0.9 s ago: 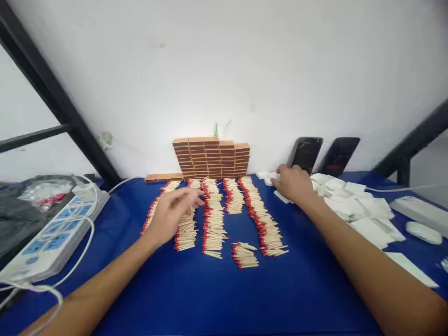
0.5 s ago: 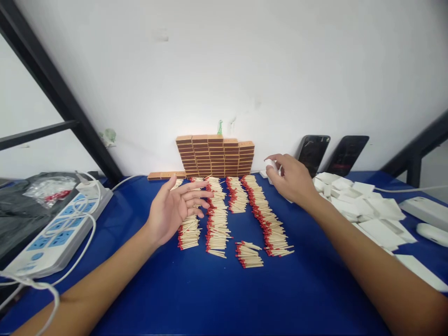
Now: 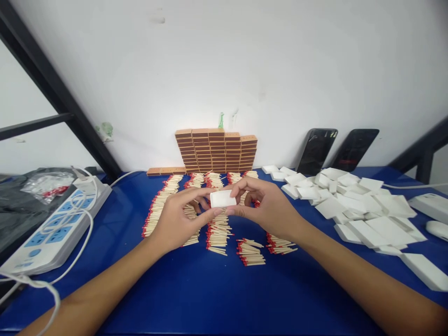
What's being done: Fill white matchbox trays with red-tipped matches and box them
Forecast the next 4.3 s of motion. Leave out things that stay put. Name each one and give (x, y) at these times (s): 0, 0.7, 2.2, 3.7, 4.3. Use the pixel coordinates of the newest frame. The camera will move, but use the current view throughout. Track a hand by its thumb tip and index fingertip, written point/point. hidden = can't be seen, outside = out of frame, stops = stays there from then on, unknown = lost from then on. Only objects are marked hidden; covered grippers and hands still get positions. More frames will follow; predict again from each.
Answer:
white matchbox tray: (223, 199) (217, 198) (220, 201) (221, 209) (219, 201)
left hand: (221, 212)/(218, 193) (215, 209)/(214, 192) (220, 214)/(216, 196) (224, 223)/(222, 202) (217, 212)/(216, 196)
right hand: (224, 210)/(233, 200) (245, 207)/(249, 210) (237, 200)/(239, 204) (229, 208)/(231, 210) (245, 206)/(243, 210)

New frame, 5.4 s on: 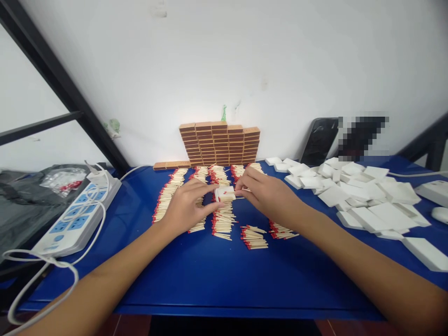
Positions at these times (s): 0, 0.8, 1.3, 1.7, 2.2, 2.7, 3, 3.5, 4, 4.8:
white matchbox tray: (225, 194) (219, 186) (219, 188) (219, 189) (219, 188) (219, 189) (221, 192) (224, 196) (225, 195) (218, 187)
pinch of red-tipped matches: hidden hidden hidden hidden (238, 197) (238, 183) (231, 187) (227, 194) hidden hidden
left hand: (223, 204)/(221, 187) (219, 196)/(214, 180) (219, 199)/(216, 183) (218, 199)/(215, 184) (218, 199)/(215, 184) (218, 200)/(215, 184) (221, 202)/(218, 186) (226, 206)/(221, 189) (227, 207)/(224, 189) (219, 199)/(216, 183)
right hand: (240, 186)/(241, 190) (245, 198)/(245, 201) (247, 194)/(246, 198) (247, 194)/(245, 198) (246, 194)/(247, 200) (243, 182)/(245, 185) (238, 187)/(240, 190) (234, 191)/(234, 195) (233, 193)/(232, 196) (246, 192)/(245, 196)

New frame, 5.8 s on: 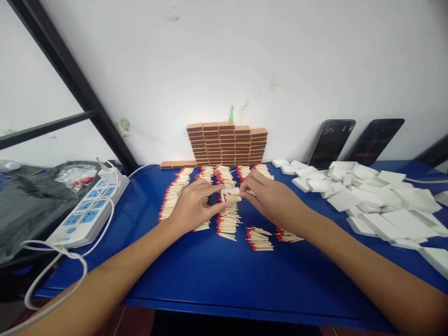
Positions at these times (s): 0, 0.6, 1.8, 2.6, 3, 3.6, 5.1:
pinch of red-tipped matches: hidden hidden (248, 203) (234, 198) hidden hidden hidden
left hand: (230, 206)/(227, 188) (225, 199)/(222, 183) (227, 202)/(224, 187) (233, 209)/(230, 191) (227, 201)/(223, 186) (225, 199)/(220, 183) (234, 211)/(230, 191)
right hand: (241, 192)/(243, 194) (254, 193)/(252, 196) (251, 199)/(255, 204) (241, 193)/(243, 198) (250, 184)/(251, 188) (253, 193)/(254, 197) (239, 197)/(240, 199)

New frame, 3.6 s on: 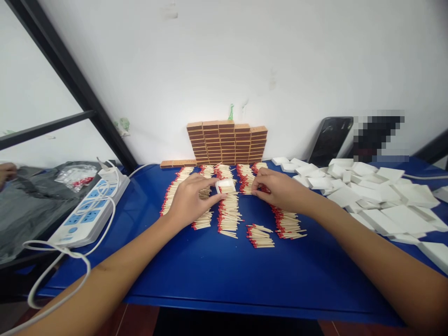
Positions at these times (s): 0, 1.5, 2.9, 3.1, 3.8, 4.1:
white matchbox tray: (225, 187) (232, 197) (232, 197) (229, 192) stops
left hand: (226, 196)/(221, 181) (236, 208)/(232, 189) (235, 207)/(231, 189) (230, 202)/(226, 186) (226, 197)/(222, 183) (227, 199)/(223, 183)
right hand: (254, 191)/(255, 194) (241, 195)/(242, 196) (239, 194)/(240, 197) (244, 189)/(245, 192) (255, 192)/(256, 197) (254, 193)/(256, 198)

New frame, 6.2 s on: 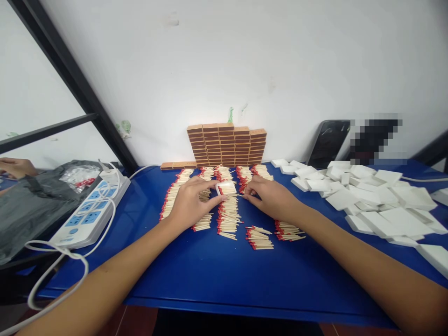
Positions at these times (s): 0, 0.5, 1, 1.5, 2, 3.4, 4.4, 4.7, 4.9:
white matchbox tray: (226, 189) (227, 190) (226, 190) (227, 191) (232, 197) (233, 199) (228, 191) stops
pinch of red-tipped matches: hidden hidden hidden (246, 185) (233, 196) hidden hidden hidden hidden
left hand: (226, 198)/(221, 184) (227, 199)/(221, 185) (227, 199)/(222, 186) (227, 201)/(222, 187) (233, 208)/(228, 191) (236, 211)/(231, 193) (227, 201)/(222, 186) stops
right hand: (246, 194)/(247, 198) (255, 194)/(257, 197) (256, 194)/(256, 199) (253, 184)/(254, 188) (245, 190)/(247, 193) (240, 197)/(241, 200) (255, 196)/(254, 201) stops

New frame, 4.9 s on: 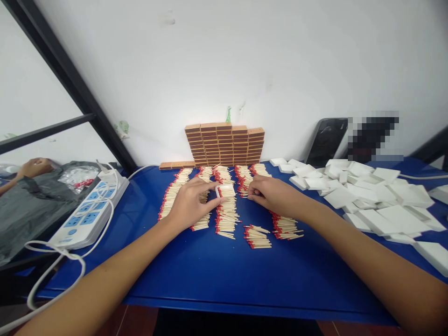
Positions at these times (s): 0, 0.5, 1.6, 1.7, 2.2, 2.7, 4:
white matchbox tray: (225, 190) (225, 191) (226, 189) (226, 190) (226, 191) (226, 190) (233, 201)
pinch of red-tipped matches: hidden hidden hidden hidden hidden (244, 195) (233, 195)
left hand: (226, 200)/(221, 186) (226, 201)/(221, 187) (227, 199)/(221, 186) (228, 200)/(222, 186) (227, 200)/(222, 187) (228, 200)/(222, 186) (234, 210)/(229, 193)
right hand: (252, 195)/(252, 199) (250, 191)/(253, 196) (250, 192)/(248, 195) (249, 193)/(248, 197) (250, 191)/(250, 195) (249, 193)/(251, 197) (236, 194)/(238, 197)

